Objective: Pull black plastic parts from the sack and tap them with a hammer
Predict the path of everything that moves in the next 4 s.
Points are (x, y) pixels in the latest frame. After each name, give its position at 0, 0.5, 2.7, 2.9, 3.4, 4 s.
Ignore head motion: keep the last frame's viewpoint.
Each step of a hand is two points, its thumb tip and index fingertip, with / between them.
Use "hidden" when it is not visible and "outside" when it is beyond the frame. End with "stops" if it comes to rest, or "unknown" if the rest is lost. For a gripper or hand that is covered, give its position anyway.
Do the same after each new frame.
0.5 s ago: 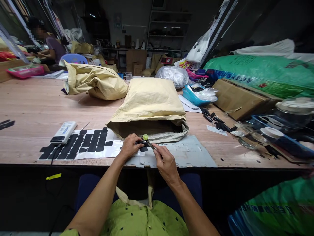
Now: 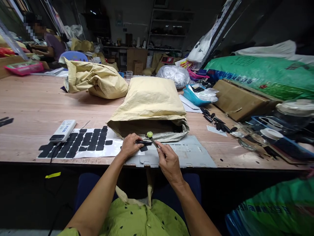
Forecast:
small hammer with yellow-green face and black grip: (162, 153) (168, 149) (173, 149) (173, 149) (170, 147) (157, 157)
black plastic part: hidden hidden hidden (145, 137) (144, 142) (142, 143)
left hand: (142, 144)/(143, 141) (142, 144)/(143, 141) (150, 124)/(147, 124) (144, 139)/(144, 137) (143, 145)/(143, 141) (143, 145)/(143, 142)
right hand: (159, 149)/(154, 141) (164, 143)/(160, 137) (165, 142)/(164, 138) (165, 142)/(164, 139) (166, 141)/(163, 138) (156, 152)/(150, 144)

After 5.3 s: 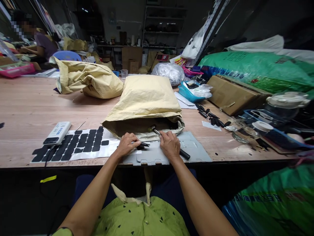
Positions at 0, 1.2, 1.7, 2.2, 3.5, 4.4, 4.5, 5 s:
small hammer with yellow-green face and black grip: (170, 143) (170, 143) (170, 143) (170, 143) (170, 143) (153, 152) (156, 151) (165, 143)
black plastic part: hidden hidden hidden (144, 131) (140, 140) stops
right hand: (161, 137)/(160, 133) (161, 136)/(160, 133) (162, 136)/(161, 134) (161, 136)/(160, 133) (161, 136)/(160, 133) (151, 147)/(147, 141) (153, 147)/(149, 140) (161, 139)/(159, 133)

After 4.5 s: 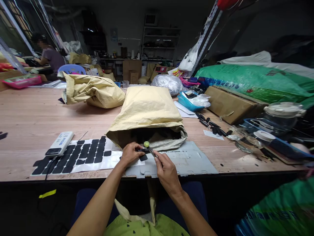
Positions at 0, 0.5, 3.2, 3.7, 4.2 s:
small hammer with yellow-green face and black grip: (159, 162) (168, 154) (176, 152) stops
left hand: (143, 153)/(143, 149) (143, 153)/(142, 150) (141, 193)/(142, 190) (136, 142)/(135, 142) (134, 138)/(132, 137)
right hand: (156, 157)/(152, 150) (164, 149)/(161, 143) unknown

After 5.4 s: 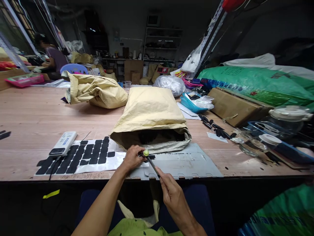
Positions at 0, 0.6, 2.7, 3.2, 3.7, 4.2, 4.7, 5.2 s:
small hammer with yellow-green face and black grip: (159, 175) (162, 173) (177, 155) (177, 156) (163, 170) (171, 164) (177, 155) (177, 155)
left hand: (145, 158)/(146, 154) (146, 158)/(146, 155) (142, 140)/(137, 141) (146, 156)/(146, 153) (146, 156)/(147, 154) (146, 156)/(147, 153) (146, 163)/(147, 159) (144, 213)/(152, 197)
right hand: (162, 179)/(156, 166) (165, 178)/(159, 164) (174, 153)/(173, 147) (173, 152)/(173, 151) (163, 170)/(159, 165) (172, 164)/(167, 160) (172, 151)/(171, 148) (172, 151)/(171, 148)

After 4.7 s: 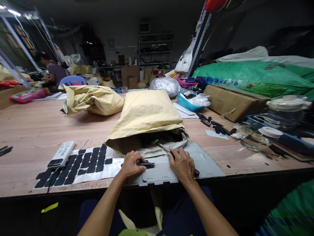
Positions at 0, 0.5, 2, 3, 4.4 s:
small hammer with yellow-green face and black grip: (176, 157) (176, 158) (161, 168) (169, 157) (174, 157)
left hand: (145, 168)/(145, 164) (144, 222)/(151, 205) (145, 161)/(145, 157) (144, 160)/(144, 157) (146, 138)/(144, 139)
right hand: (170, 154)/(170, 150) (171, 154)/(170, 150) (162, 166)/(158, 165) (168, 157)/(165, 153) (169, 154)/(168, 151)

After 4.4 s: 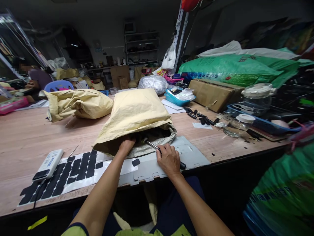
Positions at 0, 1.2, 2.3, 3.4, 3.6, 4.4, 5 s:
small hammer with yellow-green face and black grip: (163, 153) (150, 164) (164, 151) (164, 150) (164, 151) (145, 164) (148, 166)
black plastic part: hidden (134, 155) (134, 175) hidden hidden hidden hidden
left hand: (137, 138)/(135, 139) (134, 158)/(133, 155) (138, 179)/(137, 173) unknown
right hand: (159, 150)/(158, 147) (149, 164)/(147, 164) (158, 148)/(159, 146) (158, 148)/(159, 146) (158, 148)/(159, 147) (144, 163)/(142, 162) (148, 164)/(146, 164)

